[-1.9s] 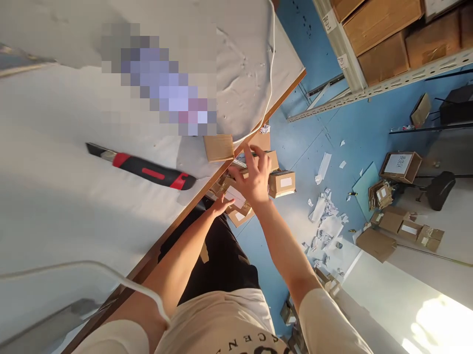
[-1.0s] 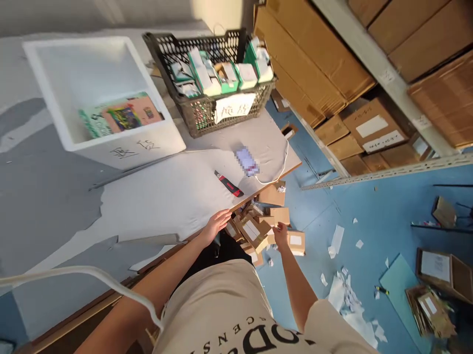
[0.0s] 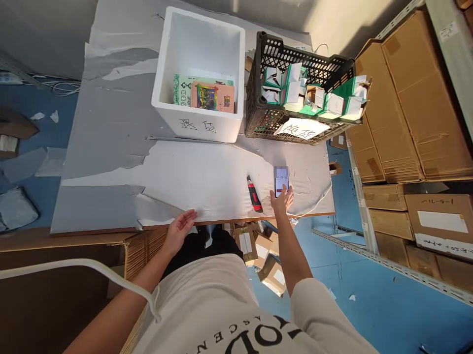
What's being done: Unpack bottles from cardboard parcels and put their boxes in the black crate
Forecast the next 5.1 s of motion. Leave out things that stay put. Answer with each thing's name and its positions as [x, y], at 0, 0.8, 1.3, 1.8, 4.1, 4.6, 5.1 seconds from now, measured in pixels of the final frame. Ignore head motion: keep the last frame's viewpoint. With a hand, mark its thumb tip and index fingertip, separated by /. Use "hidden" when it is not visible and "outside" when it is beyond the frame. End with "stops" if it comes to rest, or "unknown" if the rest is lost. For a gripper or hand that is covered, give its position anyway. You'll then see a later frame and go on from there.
long cardboard parcel with white label: hidden [142, 275] [142, 275] [142, 275] [142, 278] [117, 292] outside
left hand: [195, 219]/[195, 211] [40, 321]/[47, 296] outside outside unknown
right hand: [273, 191]/[283, 185] [160, 204]/[166, 180] outside [34, 304]/[42, 294] [141, 270]/[140, 266] [124, 279]/[117, 275] [20, 340]/[10, 332]

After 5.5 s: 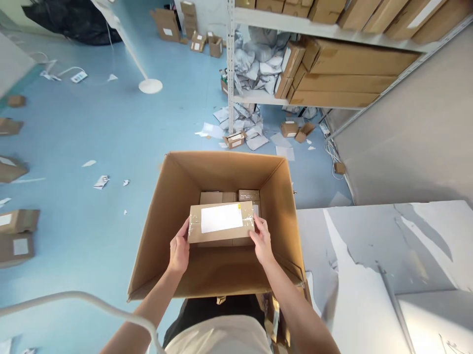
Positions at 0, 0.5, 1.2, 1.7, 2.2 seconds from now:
long cardboard parcel with white label: [221, 221] [226, 248] [343, 337] outside outside
left hand: [181, 236]/[190, 218] [163, 263]/[188, 230] [293, 309]/[302, 268] outside outside
right hand: [252, 231]/[254, 214] [264, 277]/[272, 249] outside outside outside

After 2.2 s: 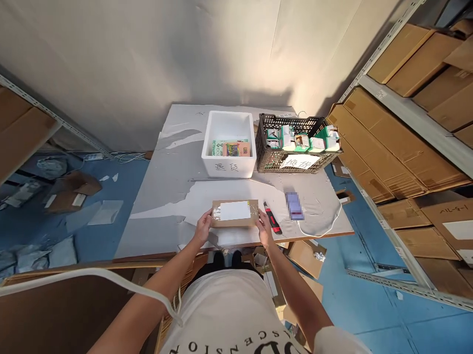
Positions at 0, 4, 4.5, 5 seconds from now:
left hand: [209, 215]/[214, 209] [208, 224]/[211, 220] [208, 216]/[209, 226] [211, 233]/[213, 228]
right hand: [256, 221]/[255, 211] [248, 223]/[249, 224] unknown

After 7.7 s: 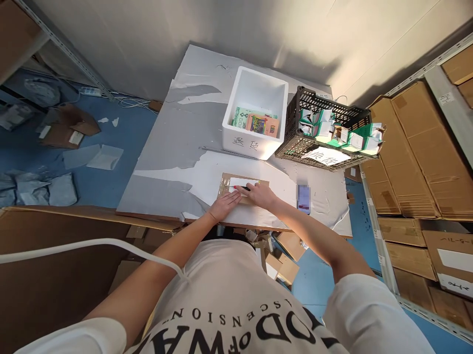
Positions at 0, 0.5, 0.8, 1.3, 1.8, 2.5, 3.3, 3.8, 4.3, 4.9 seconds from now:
red and black utility knife: [245, 189] [285, 197] [289, 203] [279, 204] [281, 210] [271, 212] [267, 180] [264, 222] [279, 197] [277, 199]
left hand: [232, 204]/[242, 198] [230, 204]/[242, 199] [238, 206]/[244, 194] [243, 205]/[244, 179] [242, 205]/[244, 179] [228, 173]/[228, 172] [228, 211]/[224, 208] [241, 169]/[241, 166] [226, 175]/[224, 173] [232, 198]/[228, 175]
right hand: [250, 194]/[235, 188] [298, 205]/[278, 196] [291, 210]/[288, 198] [277, 210]/[277, 198] [280, 221]/[277, 207] [270, 210]/[270, 210] [267, 178]/[268, 177] [262, 224]/[260, 220] [277, 196]/[275, 197] [274, 199]/[274, 192]

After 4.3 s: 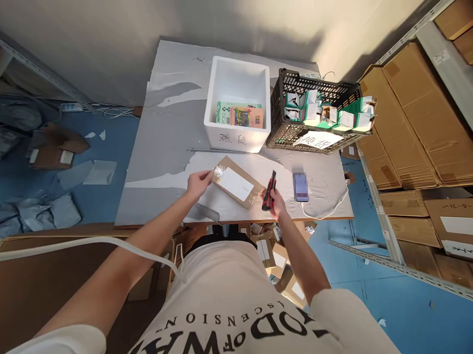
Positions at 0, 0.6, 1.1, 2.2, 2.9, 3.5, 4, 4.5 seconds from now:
red and black utility knife: [269, 191] [267, 192] [270, 194] [274, 200] [264, 211] stops
left hand: [215, 175]/[213, 172] [224, 197]/[216, 175] [232, 201]/[231, 174] [233, 207]/[235, 188] [227, 209]/[233, 196] [226, 211]/[233, 197] [229, 210]/[232, 195] [209, 200]/[215, 180]
right hand: [269, 189]/[268, 189] [267, 192]/[267, 184] [269, 201]/[267, 188] [274, 209]/[276, 197] [239, 185]/[234, 179] [241, 164]/[240, 168] [241, 168]/[239, 167] [237, 199]/[233, 197]

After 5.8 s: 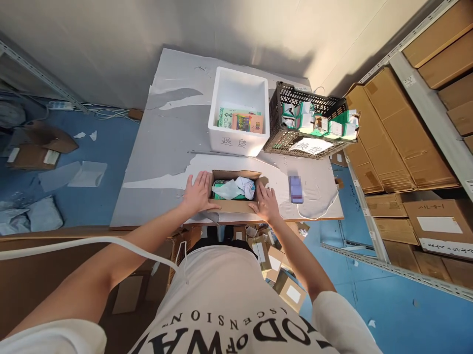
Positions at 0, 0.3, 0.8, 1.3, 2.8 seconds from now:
white packing paper piece: [227, 190] [227, 190] [232, 186] [233, 186] [217, 169]
crumpled printed paper wad: [246, 186] [246, 186] [243, 181] [245, 181] [265, 190]
left hand: [221, 203]/[211, 176] [220, 207]/[210, 178] [231, 197]/[224, 187] [235, 191]/[227, 189] [221, 165]/[219, 166]
right hand: [250, 203]/[256, 186] [253, 199]/[260, 184] [242, 196]/[245, 182] [248, 186]/[244, 183] [259, 187]/[262, 178]

